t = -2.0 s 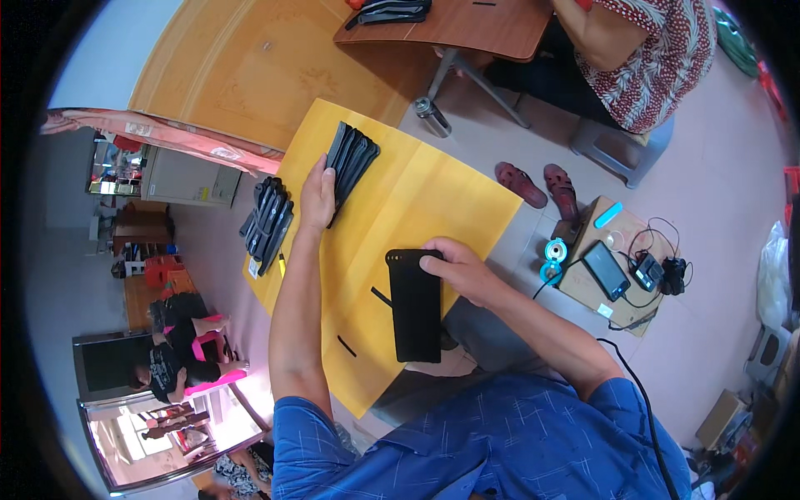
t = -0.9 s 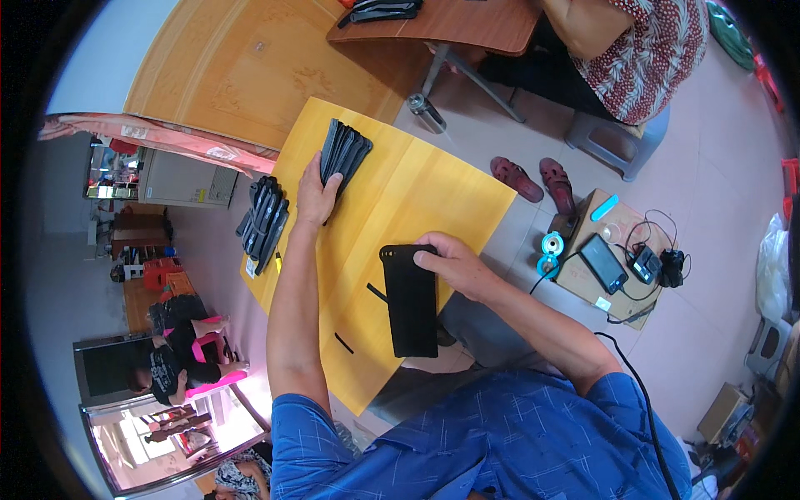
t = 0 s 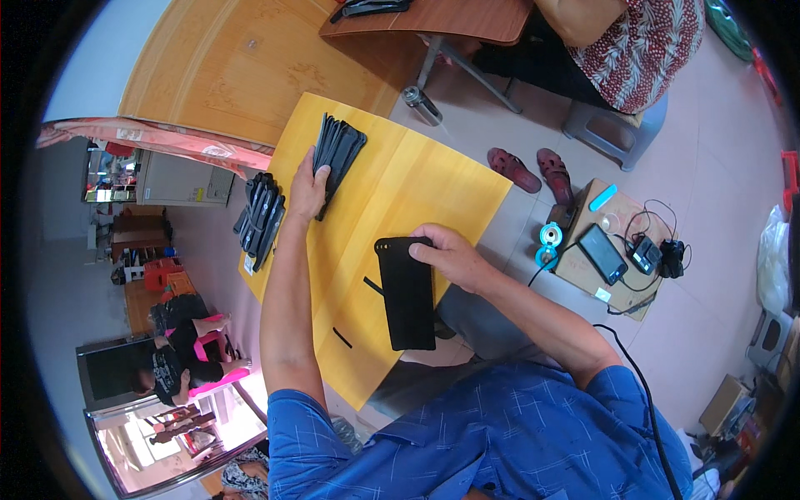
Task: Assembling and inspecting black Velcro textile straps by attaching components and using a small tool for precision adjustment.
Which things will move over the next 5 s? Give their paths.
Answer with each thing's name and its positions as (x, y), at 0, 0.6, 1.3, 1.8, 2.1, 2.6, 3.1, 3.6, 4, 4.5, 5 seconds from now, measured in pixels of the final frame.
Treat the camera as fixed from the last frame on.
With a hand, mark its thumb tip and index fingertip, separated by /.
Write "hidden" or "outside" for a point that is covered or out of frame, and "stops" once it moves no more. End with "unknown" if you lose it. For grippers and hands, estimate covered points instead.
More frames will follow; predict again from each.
stack of wide dark gray fabric pieces: (336, 156) (334, 158) (334, 158) (337, 150) (338, 151) (330, 139) (323, 135) (315, 127) (297, 136) (296, 147) (296, 147)
wide black fabric panel: (406, 294) (406, 294) (406, 294) (409, 295) (410, 293) (411, 294) (411, 293) (412, 293) (411, 294) (388, 227) (374, 130)
left hand: (326, 166)/(310, 146) (327, 168)/(310, 148) (331, 175)/(310, 146) (339, 176)/(312, 142) (336, 170)/(314, 140) (333, 162)/(308, 132) (323, 153)/(300, 125) (322, 146)/(297, 120) (308, 150)/(282, 131) outside outside
right hand: (411, 250)/(407, 249) (411, 250)/(406, 250) (411, 248)/(406, 247) (414, 251)/(410, 251) (415, 251)/(412, 251) (417, 254)/(413, 252) (419, 254)/(413, 251) (425, 253)/(418, 249) (422, 247)/(418, 243) (429, 177)/(422, 176) (410, 91)/(409, 95)

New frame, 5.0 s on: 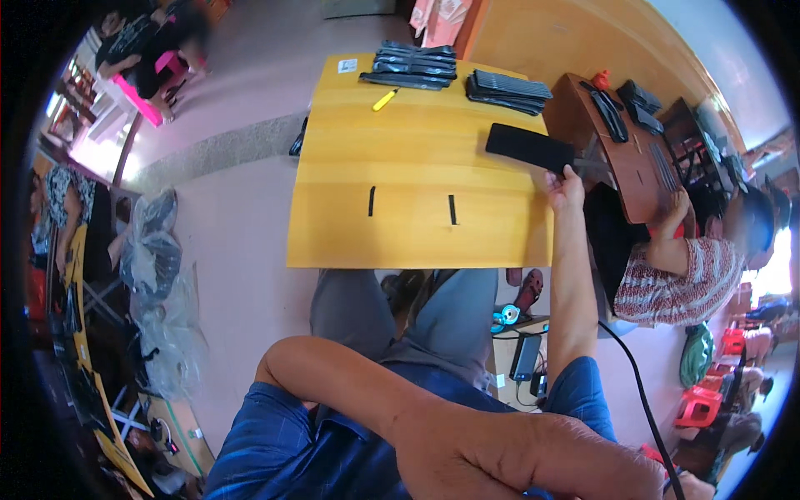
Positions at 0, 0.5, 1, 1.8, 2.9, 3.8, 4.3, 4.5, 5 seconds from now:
wide black fabric panel: (531, 147) (528, 143) (509, 135) stops
gray strap bundle with white logo: (400, 82) (400, 82) (400, 82) (386, 80) (409, 137) (378, 344) (543, 267) (562, 262) (503, 190)
black strap bundle: hidden hidden hidden hidden hidden (385, 376) outside (294, 406) (352, 361)
left hand: outside (508, 468)/(544, 499) unknown
right hand: (565, 163)/(560, 163) (555, 150)/(553, 151) (497, 136)/(511, 127) (409, 95)/(407, 75) (400, 141)/(405, 125) (387, 328)/(374, 307) (576, 238)/(561, 233) (588, 234)/(575, 229) (481, 185)/(482, 169)

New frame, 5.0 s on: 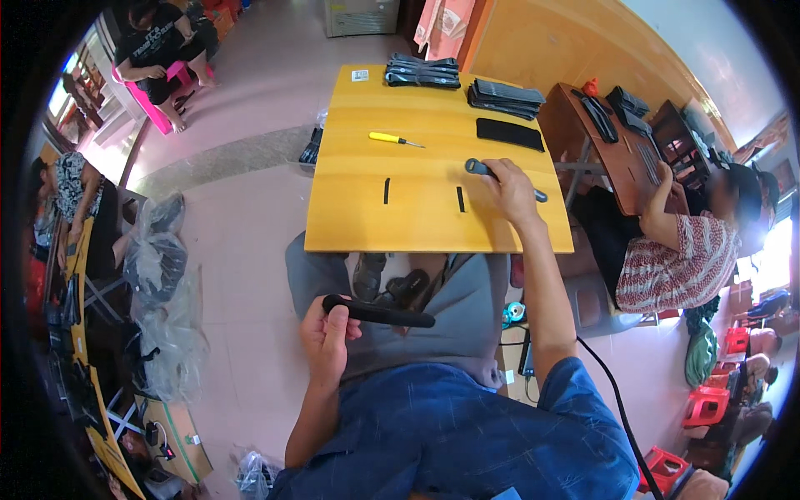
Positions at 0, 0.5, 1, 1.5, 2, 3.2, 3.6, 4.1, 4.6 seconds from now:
gray strap bundle with white logo: (506, 180) (498, 234) (479, 230) (463, 225) hidden (456, 226) stops
black strap bundle: (379, 314) (378, 150) (429, 91) stops
small yellow-handled tool: (391, 139) (391, 139) (401, 139) (387, 153) hidden (445, 263) (430, 278) (298, 370) (305, 361)
left hand: (337, 303)/(346, 301) (344, 150)/(348, 150) (389, 148)/(394, 128) (383, 160)/(379, 157) (518, 214)/(521, 206) (431, 246)/(437, 241) (424, 251)/(423, 261) (532, 238)/(529, 229) (539, 260)/(532, 258)
right hand: (486, 179)/(487, 164) (471, 237)/(475, 224) (450, 242)/(447, 225) (432, 239)/(428, 224) (339, 332)/(327, 316) (446, 264)/(428, 261) (428, 277)/(413, 279) (304, 372)/(306, 373) (311, 362)/(318, 376)

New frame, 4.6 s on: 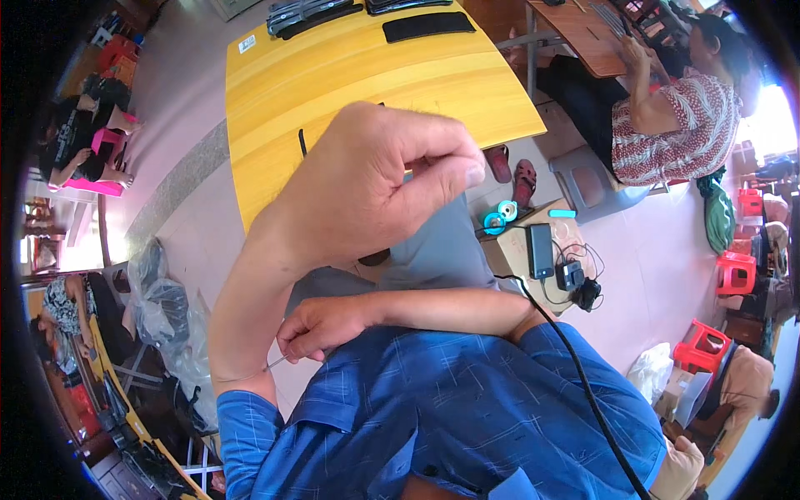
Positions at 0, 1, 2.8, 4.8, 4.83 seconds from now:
left hand: (468, 168)/(463, 167) (480, 160)/(486, 161) (499, 222)/(498, 214) (500, 271)/(488, 259) (500, 274)/(487, 260)
right hand: (288, 357)/(303, 366) (295, 339)/(299, 345) (312, 317)/(315, 324) (354, 244)/(344, 255) (355, 243)/(345, 254)

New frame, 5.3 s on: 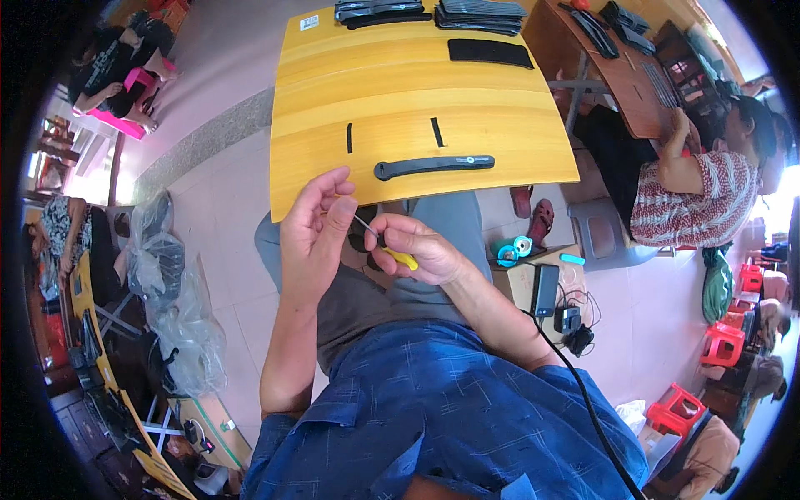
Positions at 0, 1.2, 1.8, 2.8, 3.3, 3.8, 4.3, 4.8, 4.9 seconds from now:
small yellow-handled tool: (390, 249) (308, 172) (309, 174) (319, 187) (331, 224) (348, 201) hidden hidden hidden
left hand: (348, 192)/(348, 179) (296, 162)/(298, 161) (296, 160)/(296, 167) (287, 175)/(299, 184) (317, 197)/(328, 201) (350, 207)/(346, 200) (374, 198)/(373, 185) (379, 200)/(379, 183) (379, 200)/(379, 184)
right hand: (392, 229)/(366, 241) (303, 183)/(302, 158) (308, 183)/(308, 157) (330, 194)/(327, 187) (355, 219)/(354, 210) (411, 173)/(406, 159) (402, 173)/(399, 165) (401, 178)/(399, 167) unknown

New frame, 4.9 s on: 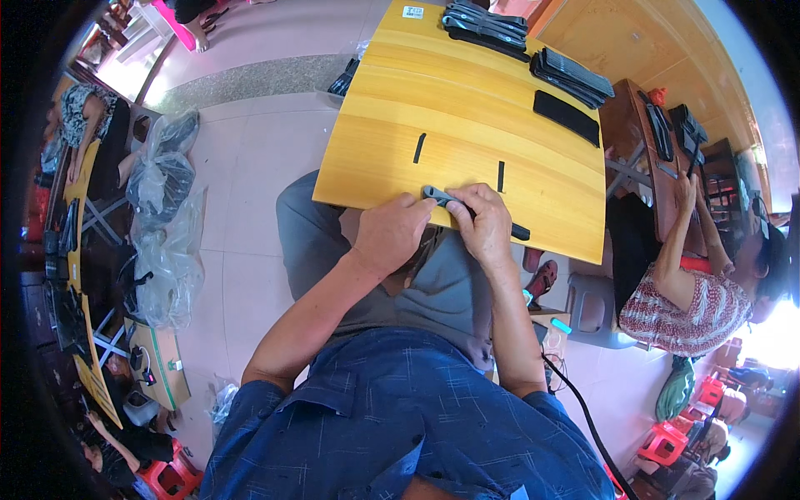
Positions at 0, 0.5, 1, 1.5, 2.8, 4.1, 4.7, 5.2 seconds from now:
left hand: (426, 219)/(431, 204) (426, 213)/(423, 194) (423, 211)/(420, 190) (417, 209)/(422, 190) (403, 194)/(416, 188) stops

